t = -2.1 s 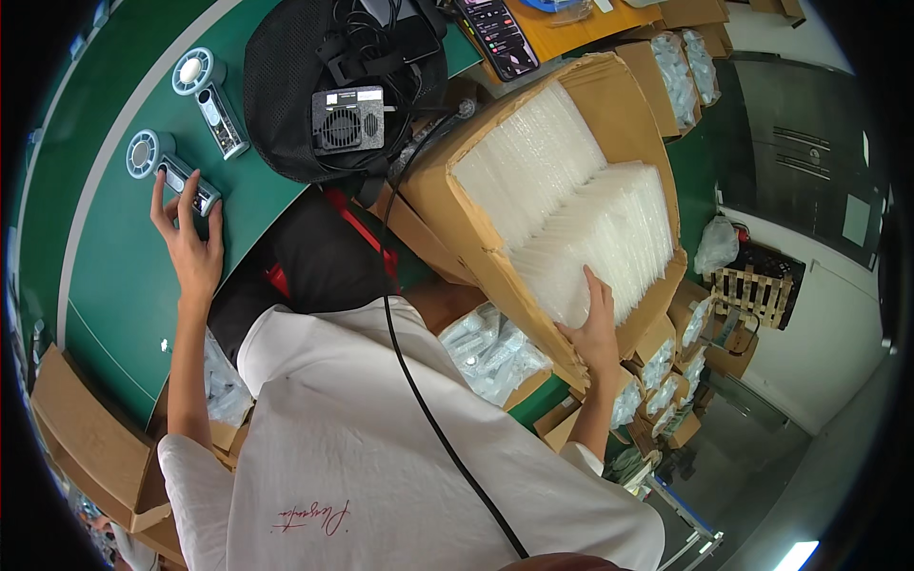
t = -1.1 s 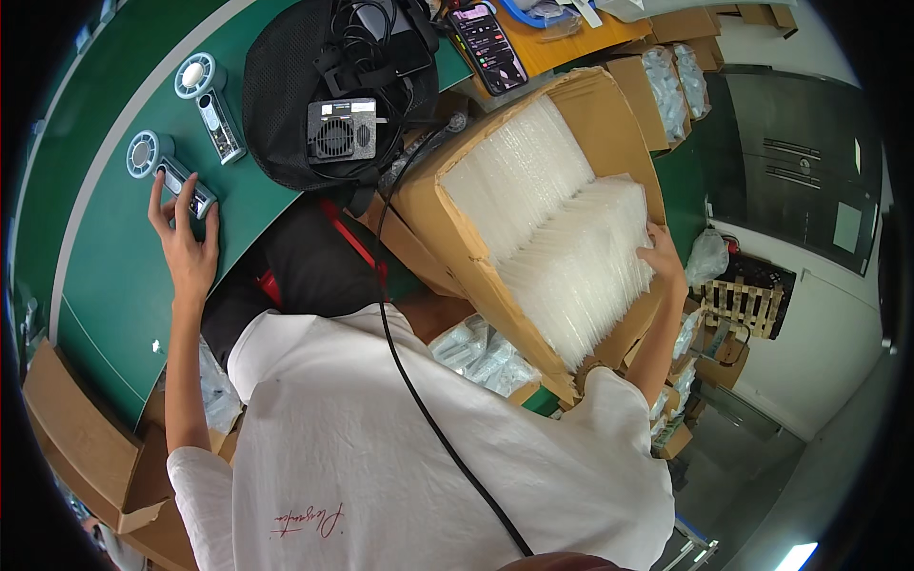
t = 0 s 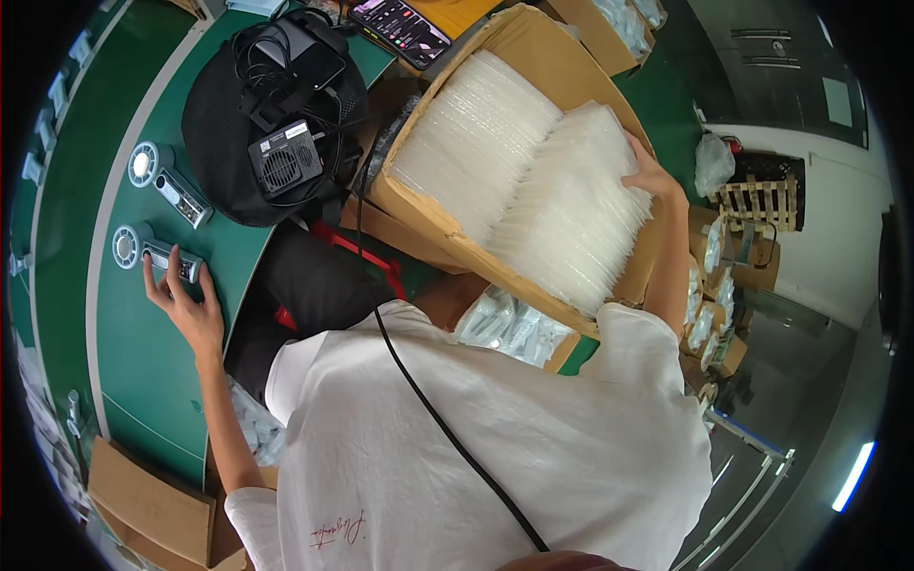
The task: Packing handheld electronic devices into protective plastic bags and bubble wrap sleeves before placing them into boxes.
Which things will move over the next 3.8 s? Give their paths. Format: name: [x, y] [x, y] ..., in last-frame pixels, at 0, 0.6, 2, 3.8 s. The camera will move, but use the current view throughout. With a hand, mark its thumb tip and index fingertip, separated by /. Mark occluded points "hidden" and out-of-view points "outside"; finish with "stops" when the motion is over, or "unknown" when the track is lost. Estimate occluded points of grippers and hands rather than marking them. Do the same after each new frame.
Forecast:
stack of bubble wrap bags: hidden [621, 158] [701, 134] [162, 418]
left hand: [201, 267]/[176, 247] [204, 267]/[178, 246] [212, 266]/[168, 255] [189, 448]/[180, 456]
right hand: [626, 174]/[621, 139] [618, 163]/[622, 128] [691, 150]/[715, 132] [149, 386]/[132, 321]

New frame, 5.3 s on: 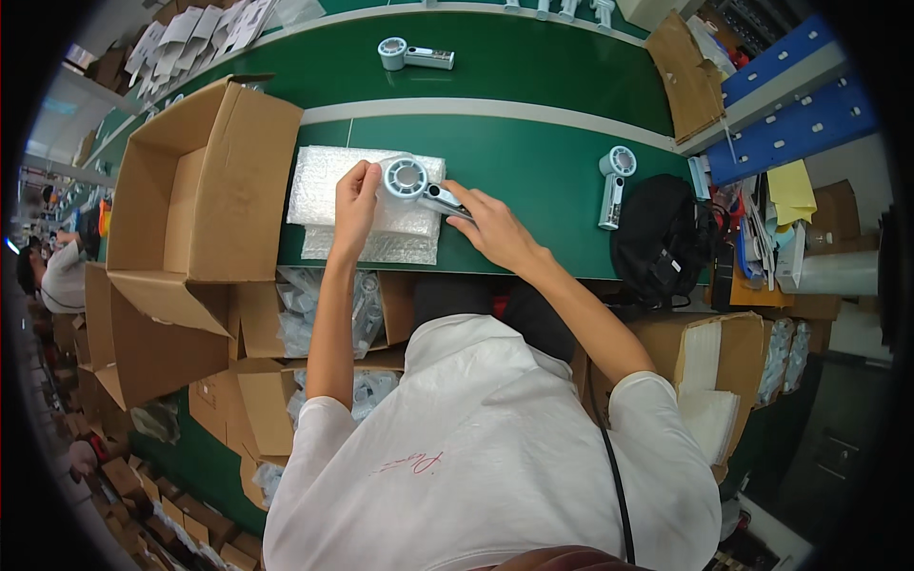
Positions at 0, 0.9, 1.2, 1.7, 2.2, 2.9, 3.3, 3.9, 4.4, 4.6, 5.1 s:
light blue handheld fan: [427, 191] [607, 149] [573, 152] [562, 143] [575, 152] stops
light blue handheld fan: [414, 56] [414, 56] [414, 56] [414, 56] [414, 56] [423, 73] [483, 197] [436, 186] [501, 153] [539, 170] [589, 242]
clear bubble wrap bag: [366, 187] [591, 167] [571, 154] [563, 148] [573, 156] stops
clear bubble wrap bag: hidden hidden hidden [373, 182] [373, 185] [373, 187] [368, 183] [366, 184] [422, 101] [482, 100] [551, 199]
left hand: [382, 174]/[381, 183] [597, 124]/[590, 135] [483, 158]/[454, 166] [424, 195]/[407, 202] [414, 198]/[406, 207] [415, 200]/[408, 208] [403, 189]/[402, 195] [394, 175]/[397, 183] [464, 143]/[459, 144] [524, 191]/[522, 190] [571, 253]/[567, 257]
right hand: [458, 220]/[451, 184] [608, 178]/[619, 152] [594, 117]/[601, 108] [598, 171]/[597, 166] [512, 111]/[507, 81] [505, 131]/[501, 110] [517, 174]/[515, 150] [455, 208]/[452, 176] [512, 146]/[508, 125] [557, 176]/[536, 168] [611, 243]/[578, 236]

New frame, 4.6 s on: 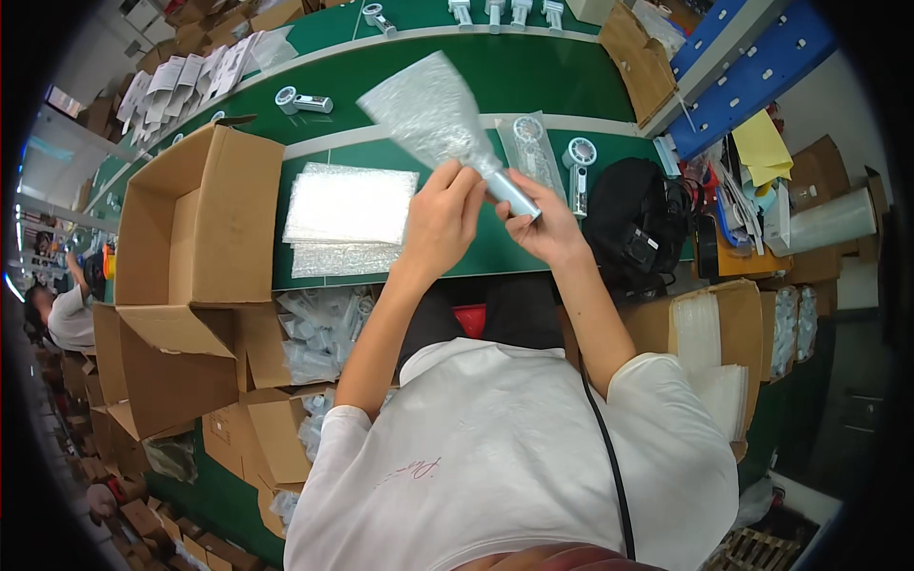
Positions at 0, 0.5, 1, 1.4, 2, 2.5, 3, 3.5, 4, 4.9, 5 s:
light blue handheld fan: [578, 176] [578, 176] [578, 176] [578, 176] [582, 175] [603, 168] [599, 254] [565, 247] [586, 249] [569, 262] [563, 264]
light blue handheld fan: [483, 168] [540, 225] [518, 234] [485, 146] [488, 164] stops
clear bubble wrap bag: [428, 117] [502, 195] [519, 234] [485, 146] [488, 170] stops
clear bubble wrap bag: hidden hidden hidden hidden [346, 207] [485, 238] [512, 242] [509, 249] [477, 237] [470, 247] [467, 247]
left hand: [480, 193]/[477, 192] [530, 243]/[527, 247] [450, 204]/[438, 213] [407, 213]/[384, 213] [388, 204]/[382, 217] [408, 243]/[417, 240] [468, 221]/[464, 220] [529, 281]/[536, 261] [523, 256]/[517, 238] [519, 256]/[515, 259] [516, 256]/[512, 259]
right hand: [512, 176]/[493, 172] [571, 229]/[539, 228] [535, 203]/[541, 198] [505, 143]/[502, 134] [587, 191]/[598, 167] [598, 193]/[600, 180] [585, 277]/[593, 257] [557, 274]/[563, 250] [579, 277]/[589, 251] [570, 296]/[578, 267] [567, 295]/[574, 265]

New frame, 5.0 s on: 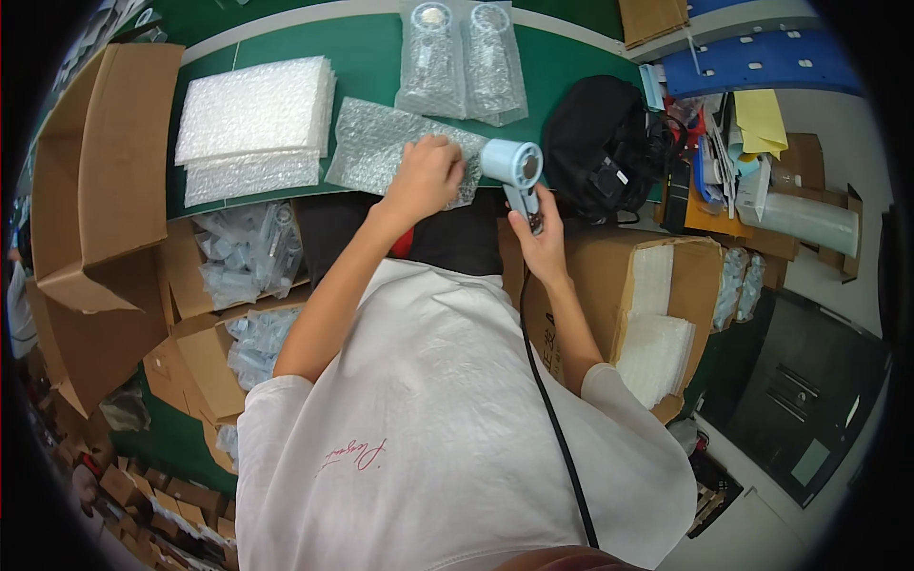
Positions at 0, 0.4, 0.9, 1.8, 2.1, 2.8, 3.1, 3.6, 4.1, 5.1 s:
light blue handheld fan: [517, 183] [493, 178] [529, 215] [454, 250] [588, 56] [516, 59] stops
light blue handheld fan: outside outside outside outside outside outside outside outside [468, 62] [337, 62]
clear bubble wrap bag: [397, 150] [390, 142] [419, 153] [447, 260] [581, 57] [508, 62] stops
clear bubble wrap bag: hidden hidden hidden hidden hidden [253, 111] [242, 74] [245, 88] [240, 92] [244, 104]
left hand: [458, 164]/[453, 166] [463, 140]/[456, 144] [531, 194]/[526, 193] [549, 133]/[532, 140] [323, 99]/[302, 99] [302, 119]/[292, 123] [227, 97]/[227, 98] [185, 131]/[184, 125] [308, 86]/[298, 71] [291, 95]/[286, 99]
right hand: [515, 215]/[528, 182] [509, 207]/[508, 167] [564, 207]/[560, 173] [613, 159]/[625, 156] [633, 73]/[643, 68] [538, 11]/outside outside [519, 0]/[499, 3] [487, 125]/[474, 101] [365, 110]/[371, 61]

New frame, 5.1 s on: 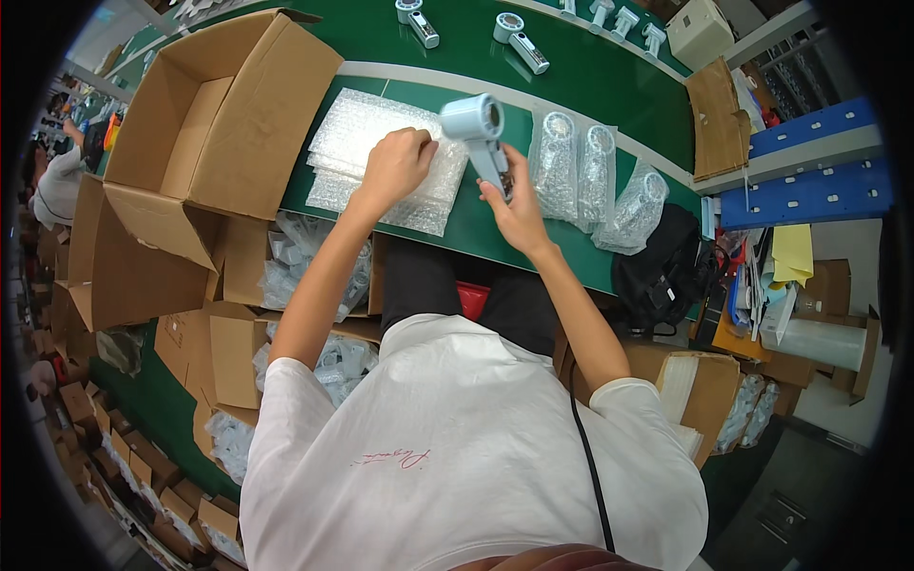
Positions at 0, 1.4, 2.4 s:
light blue handheld fan: [480, 140] [649, 228] [660, 227]
clear bubble wrap bag: [383, 140] [600, 192] [662, 231]
left hand: [427, 150]/[419, 152] [674, 236]/[664, 237] [437, 165]/[420, 175]
right hand: [486, 188]/[501, 148] [653, 265]/[656, 243] [661, 259]/[664, 251]

